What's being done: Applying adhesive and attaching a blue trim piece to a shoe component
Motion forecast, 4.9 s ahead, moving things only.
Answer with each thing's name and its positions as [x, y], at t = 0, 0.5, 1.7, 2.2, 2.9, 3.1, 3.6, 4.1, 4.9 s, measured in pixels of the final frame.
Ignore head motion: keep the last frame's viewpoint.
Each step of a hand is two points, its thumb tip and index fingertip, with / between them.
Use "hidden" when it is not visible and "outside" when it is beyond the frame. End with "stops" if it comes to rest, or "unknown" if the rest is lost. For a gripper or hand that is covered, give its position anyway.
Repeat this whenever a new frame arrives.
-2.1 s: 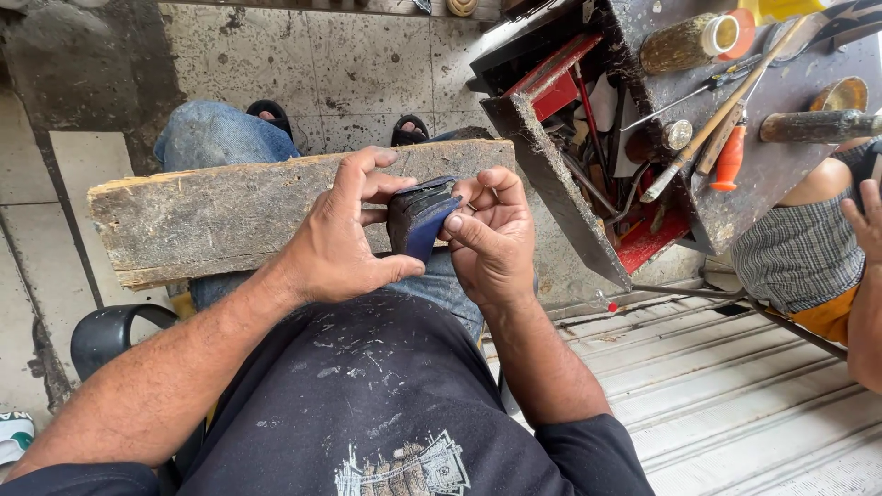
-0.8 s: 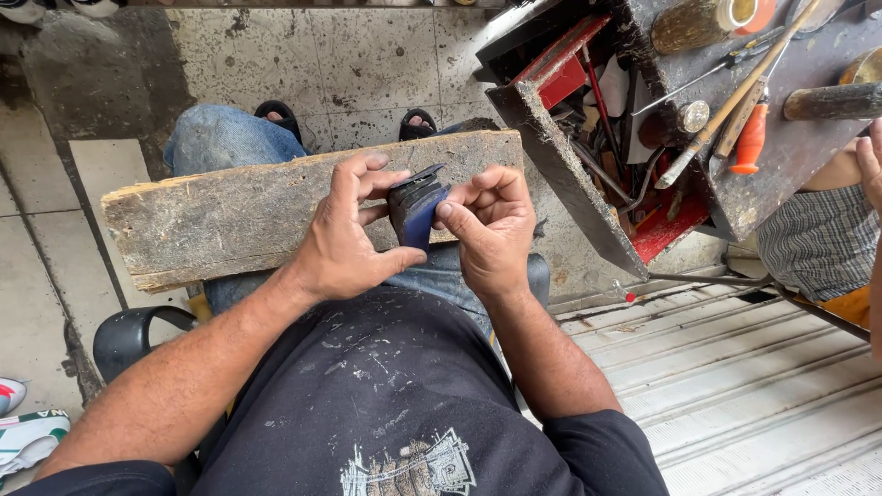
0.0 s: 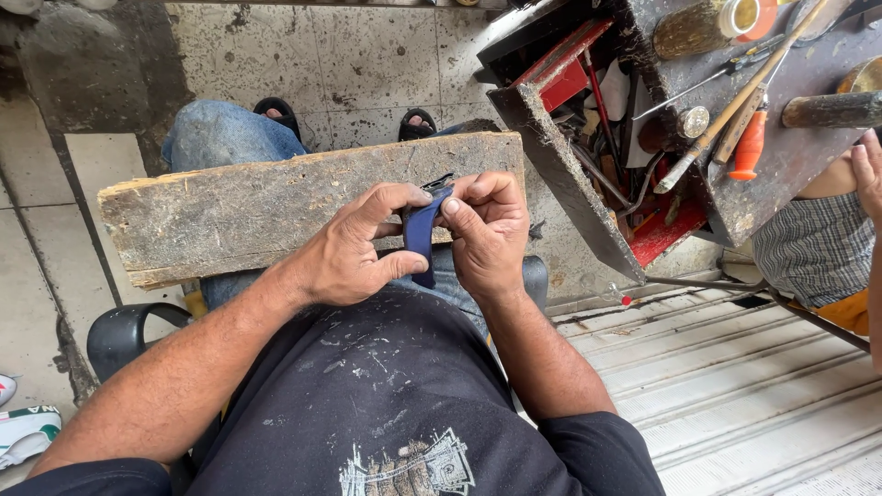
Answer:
black shoe heel piece with blue trim: [423, 229] [420, 235] [413, 269] [417, 266] [401, 246] stops
left hand: [430, 261]/[426, 196] [425, 268]/[426, 198] [416, 300]/[435, 232] [422, 295]/[442, 222] [396, 280]/[408, 210] [387, 271]/[408, 198] [390, 262]/[414, 198] [390, 265]/[413, 210] [407, 249]/[439, 218]
right hand: [452, 199]/[480, 194] [447, 200]/[472, 195] [458, 248]/[441, 235] [458, 237]/[445, 222] [442, 250]/[444, 200] [438, 249]/[443, 214] [442, 252]/[447, 213] [442, 253]/[449, 213] [469, 242]/[462, 223]

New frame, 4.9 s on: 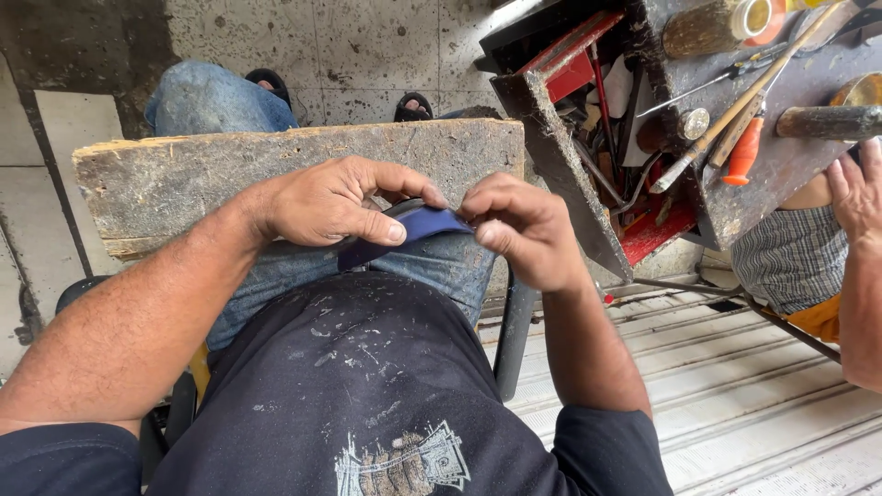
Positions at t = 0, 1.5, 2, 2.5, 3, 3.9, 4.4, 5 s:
black shoe heel piece with blue trim: [408, 227] [422, 184] [433, 185] [430, 225] [410, 165] [410, 172] [411, 165] [423, 185]
left hand: [408, 233]/[441, 204] [404, 157]/[424, 130] [387, 157]/[348, 84] [408, 229]/[453, 196] [422, 210]/[396, 129] [418, 228]/[401, 141] [418, 219]/[403, 137] [418, 238]/[421, 151]
right hand: [473, 230]/[466, 210] [456, 208]/[470, 180] [456, 205]/[493, 173] [466, 207]/[485, 150] [433, 194]/[471, 158] [426, 203]/[456, 172] [426, 196]/[462, 170] [431, 205]/[451, 189]

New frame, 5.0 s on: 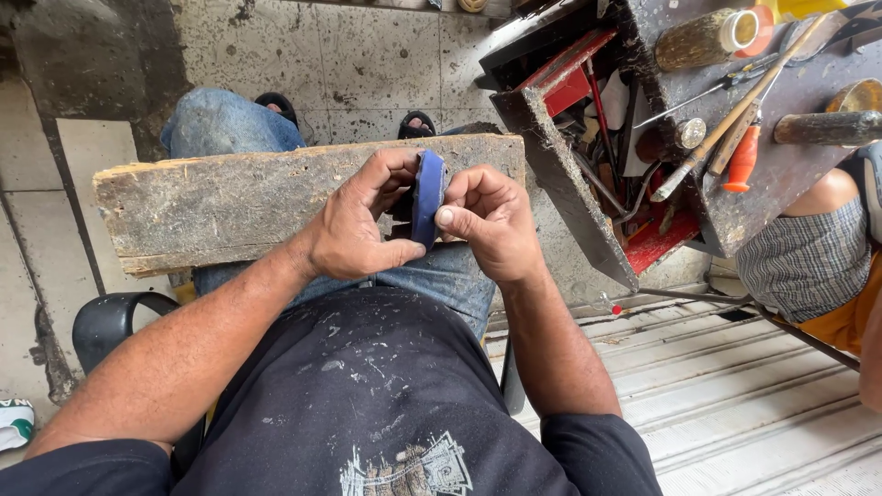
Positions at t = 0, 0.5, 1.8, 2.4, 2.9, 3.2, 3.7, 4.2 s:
black shoe heel piece with blue trim: [426, 200] [434, 231] [426, 223] [420, 234] [418, 224] [429, 196] [415, 180] [448, 179]
left hand: [421, 251]/[423, 168] [398, 261]/[456, 197] [394, 233]/[419, 177] [403, 268]/[406, 179] [397, 254]/[405, 152] [375, 200]/[402, 108] [446, 237]/[425, 123] [429, 243]/[445, 75]
right hand: [434, 219]/[453, 203] [482, 184]/[456, 169] [449, 226]/[474, 203] [469, 253]/[467, 186] [449, 250]/[447, 184] [478, 224]/[473, 178] [446, 237]/[475, 174] [454, 190]/[483, 148]

